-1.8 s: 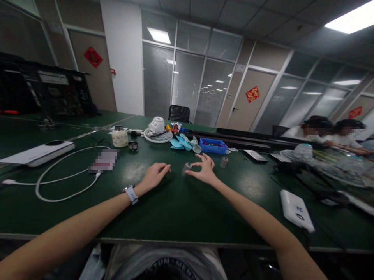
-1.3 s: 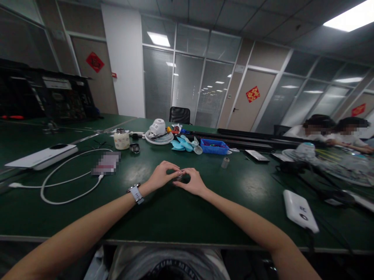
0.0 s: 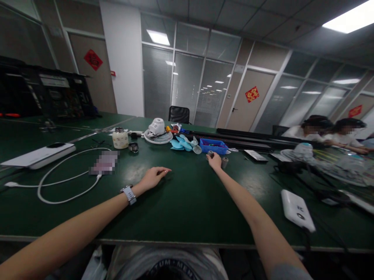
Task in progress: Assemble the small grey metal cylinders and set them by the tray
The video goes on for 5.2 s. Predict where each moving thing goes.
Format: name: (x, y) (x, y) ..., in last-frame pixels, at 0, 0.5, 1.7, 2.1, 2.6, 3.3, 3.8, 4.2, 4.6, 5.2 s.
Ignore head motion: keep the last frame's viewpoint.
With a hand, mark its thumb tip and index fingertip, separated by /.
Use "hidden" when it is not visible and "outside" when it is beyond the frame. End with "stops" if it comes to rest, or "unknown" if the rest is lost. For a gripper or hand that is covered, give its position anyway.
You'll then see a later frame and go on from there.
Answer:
small grey metal cylinder: (225, 163) (225, 163) hidden (224, 163) (180, 173) (181, 174) (188, 169) (213, 160) (227, 160) (226, 161)
left hand: (168, 171)/(171, 171) (158, 168)/(164, 168) (161, 170)/(165, 171) (161, 170)/(166, 171) (179, 172)/(180, 165) (171, 177)/(171, 169) (172, 174)/(172, 168) (170, 169)/(170, 168) (168, 168)/(169, 167) (164, 165)/(165, 165)
right hand: (208, 155)/(210, 154) (176, 172)/(176, 167) (215, 151)/(217, 150) (216, 165)/(220, 159) (174, 180)/(178, 171) (176, 181)/(181, 172) (188, 162)/(188, 166) (209, 164)/(212, 157) (224, 160)/(228, 157) (169, 178)/(170, 173)

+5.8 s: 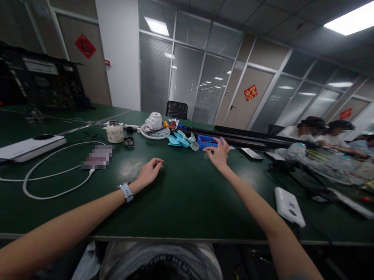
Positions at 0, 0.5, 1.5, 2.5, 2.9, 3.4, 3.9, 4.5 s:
small grey metal cylinder: (206, 155) (206, 155) (206, 155) (175, 171) (171, 174) (178, 173) (201, 151) (203, 152)
left hand: (162, 163)/(163, 162) (161, 163)/(162, 162) (161, 164)/(162, 163) (174, 168)/(174, 162) (176, 169)/(174, 161) (166, 165)/(160, 160) (168, 169)/(164, 164) (167, 167)/(163, 160)
right hand: (204, 151)/(204, 151) (225, 151)/(226, 152) (224, 148)/(226, 150) (172, 177)/(174, 169) (168, 179)/(173, 172) (178, 180)/(178, 177) (196, 150)/(201, 149) (196, 150)/(201, 143)

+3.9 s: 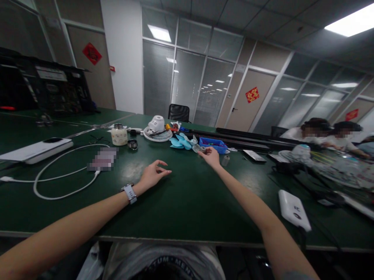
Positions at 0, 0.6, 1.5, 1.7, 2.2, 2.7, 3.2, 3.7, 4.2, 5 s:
small grey metal cylinder: (226, 160) (226, 160) hidden hidden (228, 154) (212, 159) (178, 173) (176, 175) (176, 174) (178, 172)
left hand: (170, 171)/(166, 166) (170, 169)/(166, 162) (161, 159)/(159, 158) (161, 159)/(159, 159) (163, 161)/(161, 160) (165, 162)/(162, 161) (175, 170)/(177, 166) (177, 169)/(178, 168) (176, 166)/(177, 165) (169, 169)/(168, 167)
right hand: (198, 153)/(203, 151) (198, 152)/(203, 146) (209, 145)/(210, 147) (208, 149)/(209, 150) (221, 155)/(230, 148) (208, 162)/(212, 157) (173, 179)/(175, 171) (171, 179)/(178, 175) (171, 178)/(176, 173) (174, 176)/(177, 172)

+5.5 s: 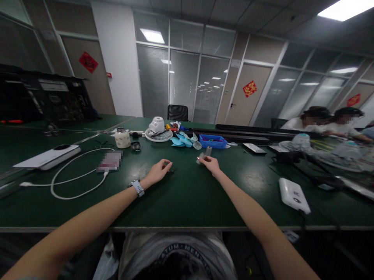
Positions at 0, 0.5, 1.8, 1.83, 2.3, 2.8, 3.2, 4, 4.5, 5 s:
small grey metal cylinder: (209, 151) (209, 151) (209, 151) (209, 151) (209, 151) (209, 151) (209, 151) (209, 151) (206, 152) (176, 166)
small grey metal cylinder: (201, 158) (224, 155) stops
right hand: (199, 159)/(200, 160) (218, 156)/(226, 152) (221, 157)/(225, 150) (221, 157)/(225, 150) (218, 159)/(222, 149) (219, 160)/(221, 151) (206, 157)/(208, 150) (201, 158)/(205, 153) (198, 159)/(201, 153) (175, 183)/(171, 173)

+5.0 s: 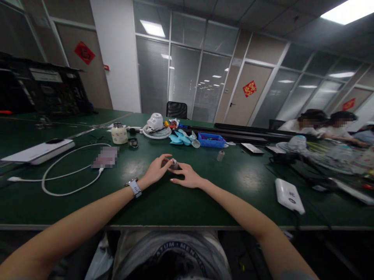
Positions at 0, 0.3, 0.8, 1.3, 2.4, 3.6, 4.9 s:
small grey metal cylinder: (174, 164) (173, 166) (172, 168) (172, 167) (181, 168) (179, 169) (213, 155)
left hand: (172, 161)/(172, 157) (175, 163)/(176, 159) (170, 158)/(170, 158) (167, 165)/(168, 166) (167, 160)/(167, 162) (168, 160)/(167, 163) (165, 158)/(164, 158)
right hand: (172, 181)/(169, 171) (170, 183)/(167, 175) (171, 182)/(166, 175) (172, 175)/(174, 172) (178, 166)/(178, 167) (179, 172)/(177, 163) (170, 173)/(168, 164)

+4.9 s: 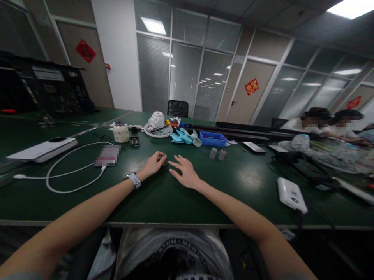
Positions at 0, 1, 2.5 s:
small grey metal cylinder: (213, 153) (213, 153) (198, 153)
right hand: (171, 171)/(169, 162) (211, 152)/(213, 145) (193, 155)/(197, 149)

